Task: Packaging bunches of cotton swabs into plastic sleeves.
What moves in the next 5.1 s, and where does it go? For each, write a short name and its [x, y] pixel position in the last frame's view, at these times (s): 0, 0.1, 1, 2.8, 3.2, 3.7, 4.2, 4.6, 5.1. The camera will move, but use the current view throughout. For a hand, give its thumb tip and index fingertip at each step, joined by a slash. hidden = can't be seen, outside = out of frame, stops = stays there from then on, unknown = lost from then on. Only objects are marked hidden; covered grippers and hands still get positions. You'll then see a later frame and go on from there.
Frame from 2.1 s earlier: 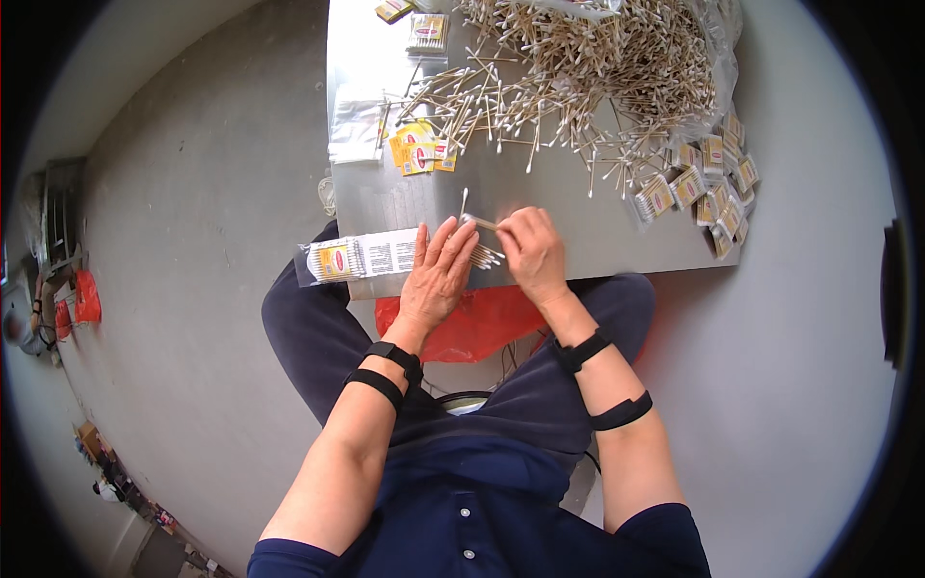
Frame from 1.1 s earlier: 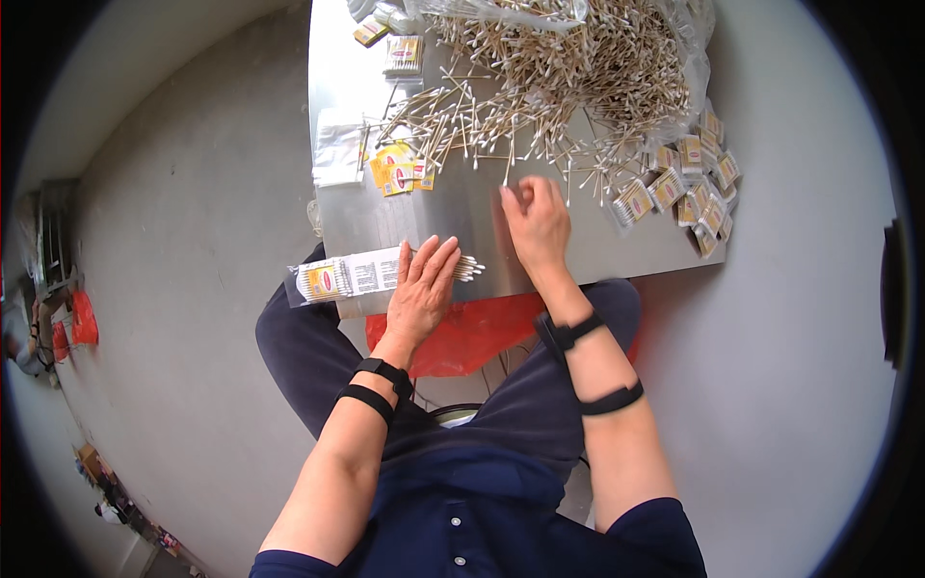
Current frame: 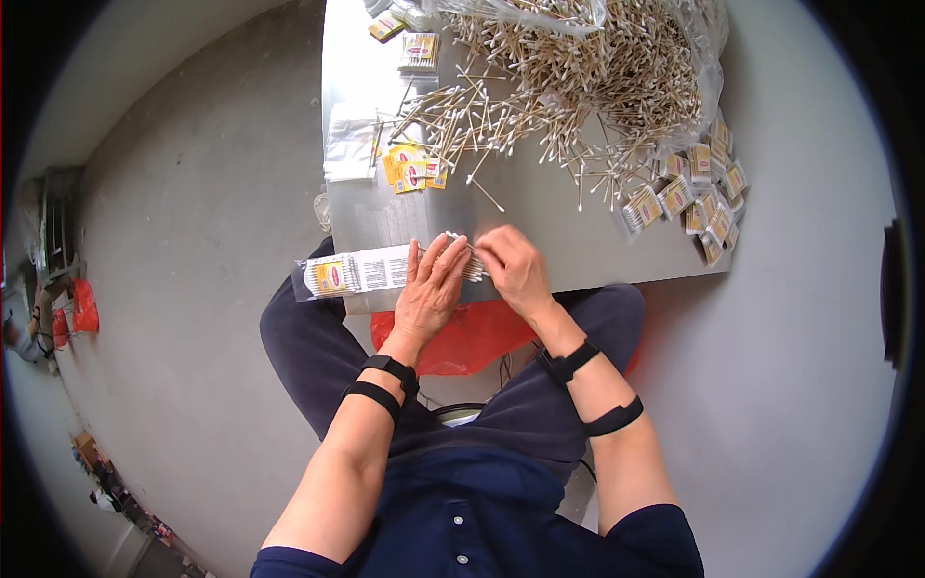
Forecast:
left hand: [452, 280]/[467, 249] [453, 282]/[468, 249] [453, 278]/[464, 243] [410, 248]/[389, 204] [420, 255]/[408, 209] [429, 259]/[441, 223] [455, 258]/[427, 200] [440, 278]/[427, 222] [425, 245]/[410, 209]
right hand: [488, 247]/[486, 239] [488, 214]/[488, 203] [485, 245]/[482, 240] [492, 245]/[493, 218] [489, 245]/[489, 219] [488, 243]/[487, 218] [486, 242]/[482, 215] [487, 242]/[481, 217] [500, 244]/[494, 214]

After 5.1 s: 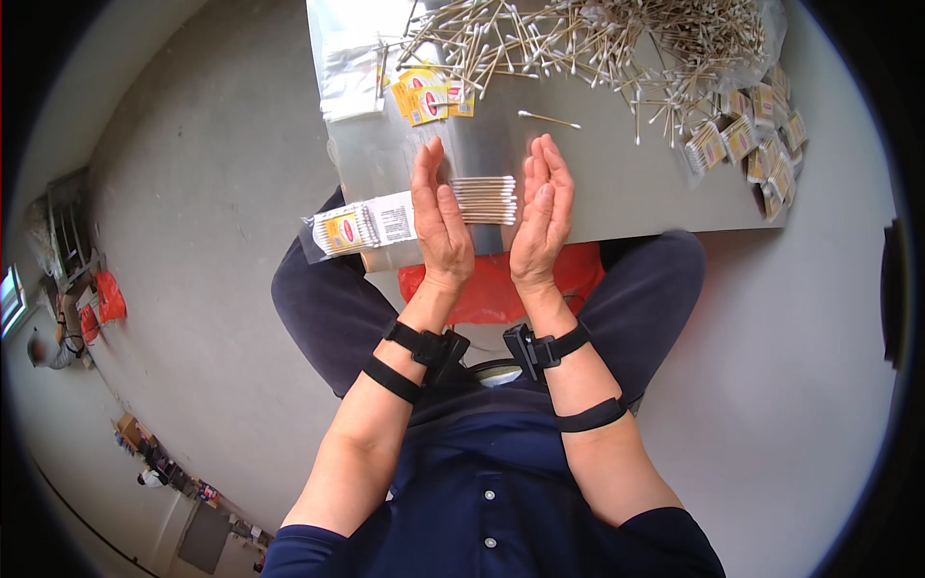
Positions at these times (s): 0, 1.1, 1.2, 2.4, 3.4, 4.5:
bunch of cotton swabs: [483, 199] [423, 208] [421, 209] [420, 209] [424, 204] [414, 208]
left hand: [452, 185]/[429, 143] [398, 196]/[382, 156] [396, 196]/[381, 157] [415, 263]/[358, 226] [418, 272]/[369, 230] [376, 248]/[334, 209]
right hand: [543, 181]/[535, 144] [461, 183]/[445, 154] [458, 184]/[442, 156] [431, 228]/[417, 173] [421, 227]/[409, 178] [413, 229]/[400, 180]

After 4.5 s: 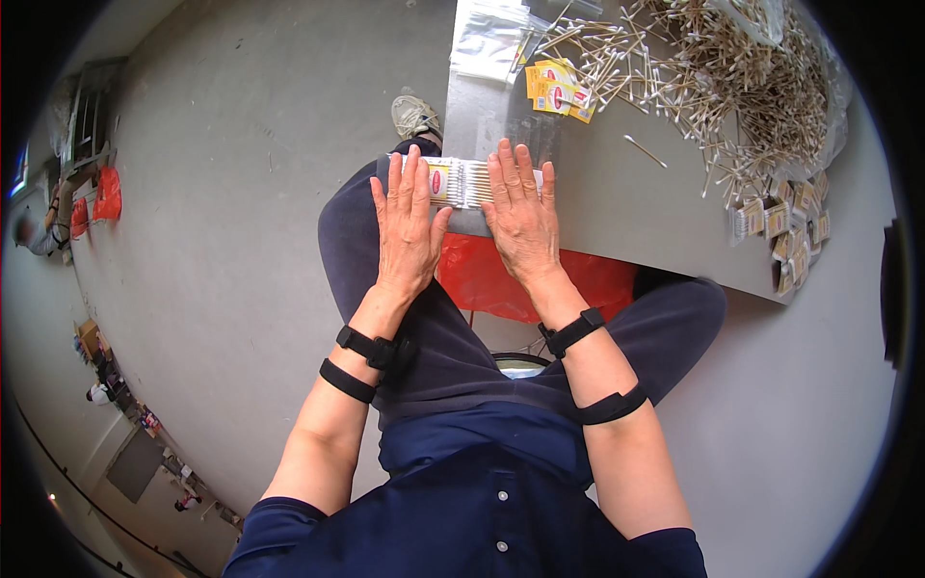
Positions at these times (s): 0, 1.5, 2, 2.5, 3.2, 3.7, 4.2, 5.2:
bunch of cotton swabs: [494, 185] [478, 184] [479, 184] [481, 187] [444, 181] [435, 180] [418, 187] [428, 180]
left hand: [445, 211]/[422, 157] [462, 217]/[447, 154] [398, 153]/[411, 156] [400, 157]/[409, 163] [407, 161]/[414, 165] [393, 157]/[407, 163] [559, 203]/[568, 191] [383, 166]/[406, 151]
right hand: [484, 204]/[492, 155] [466, 204]/[471, 158] [470, 204]/[475, 157] [544, 191]/[547, 148] [491, 169]/[486, 135] [546, 170]/[533, 151] [645, 167]/[649, 155] [492, 180]/[492, 146]

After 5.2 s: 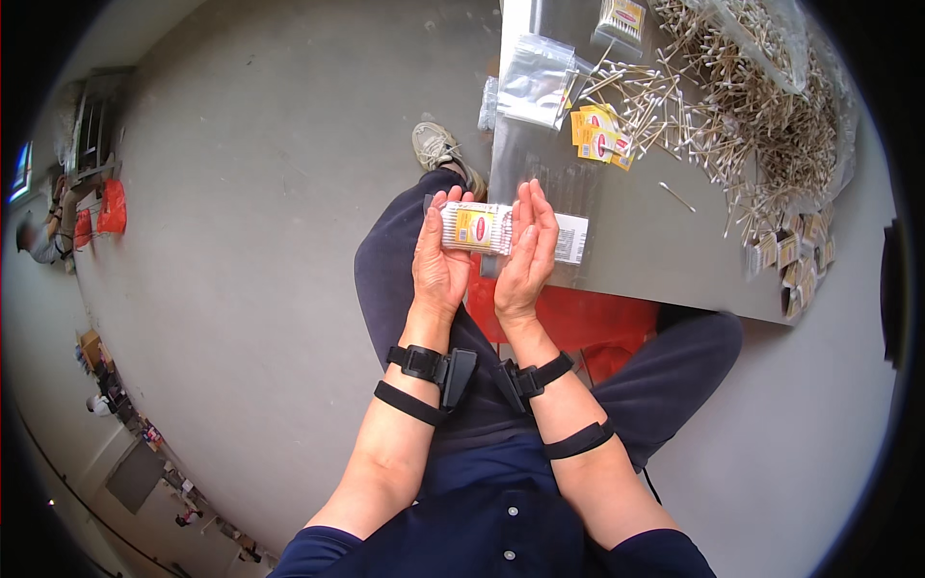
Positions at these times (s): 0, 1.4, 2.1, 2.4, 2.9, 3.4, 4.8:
single wooden cotton swab: [676, 197] [681, 200] [701, 242] [699, 242] [694, 233] hidden hidden
left hand: [423, 207]/[444, 190] [550, 271]/[560, 258] [599, 142]/[614, 124] [627, 196]/[637, 192] [590, 254]/[596, 215] [599, 250]/[609, 210] [605, 242]/[612, 231]
right hand: [536, 227]/[535, 192] [671, 201]/[681, 197] [690, 182]/[699, 182] [677, 235]/[688, 237] [674, 244]/[687, 240] [613, 182]/[608, 164] [659, 222]/[666, 221]

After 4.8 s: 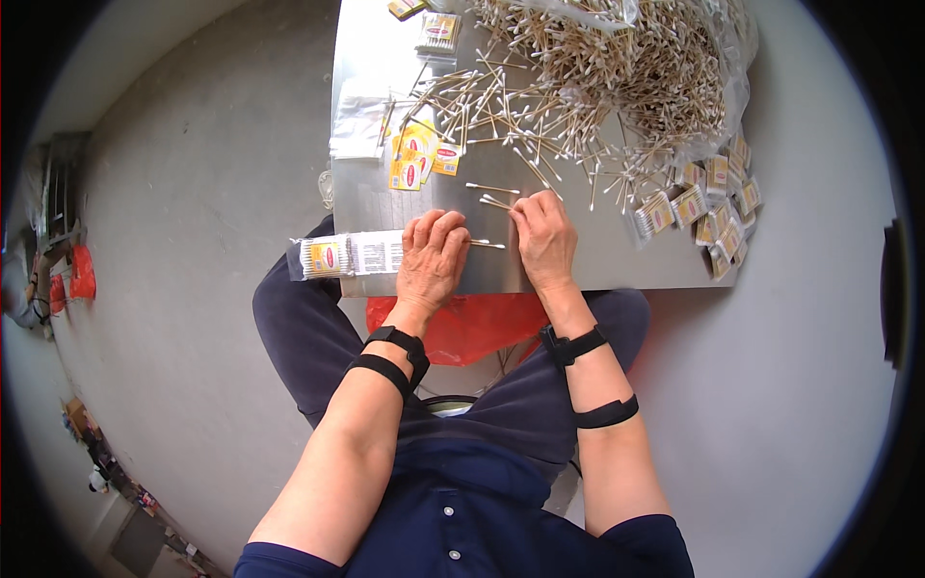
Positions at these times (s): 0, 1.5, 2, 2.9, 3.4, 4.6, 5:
left hand: [463, 246]/[465, 234] [466, 250]/[466, 227] [463, 248]/[465, 224] [462, 246]/[472, 217] stops
right hand: [514, 213]/[519, 210] [533, 199]/[543, 198] [513, 212]/[517, 210] [583, 210]/[581, 202] [555, 210]/[560, 206] [543, 176]/[552, 177] [527, 173]/[536, 174]

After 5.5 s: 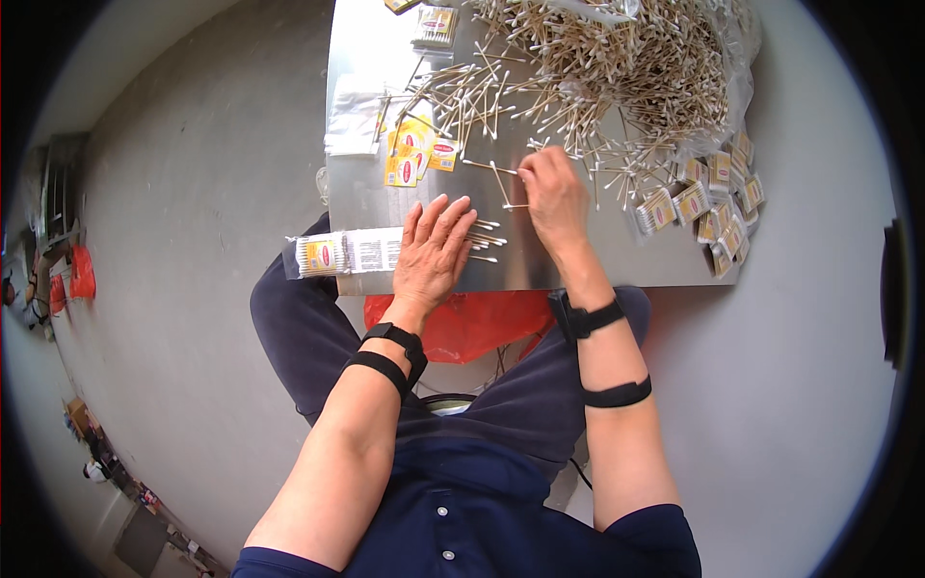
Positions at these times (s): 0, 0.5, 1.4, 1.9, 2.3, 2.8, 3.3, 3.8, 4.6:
bunch of cotton swabs: [476, 238] [475, 238] [476, 236] [477, 237] [475, 234] [474, 231] [467, 234] [460, 236] [453, 234]
left hand: [463, 244]/[472, 211] [463, 243]/[472, 212] [460, 243]/[470, 209] [462, 243]/[472, 210] [461, 244]/[467, 205] [474, 251]/[464, 201] [428, 229]/[412, 191] [437, 224]/[428, 185] [428, 218]/[421, 181]
right hand: [518, 178]/[525, 173] [520, 198]/[527, 193] [497, 196]/[506, 192] [487, 175]/[488, 169] [495, 207]/[501, 200] [497, 199]/[499, 196] [536, 230]/[535, 202] [509, 230]/[507, 202] [514, 228]/[507, 199]

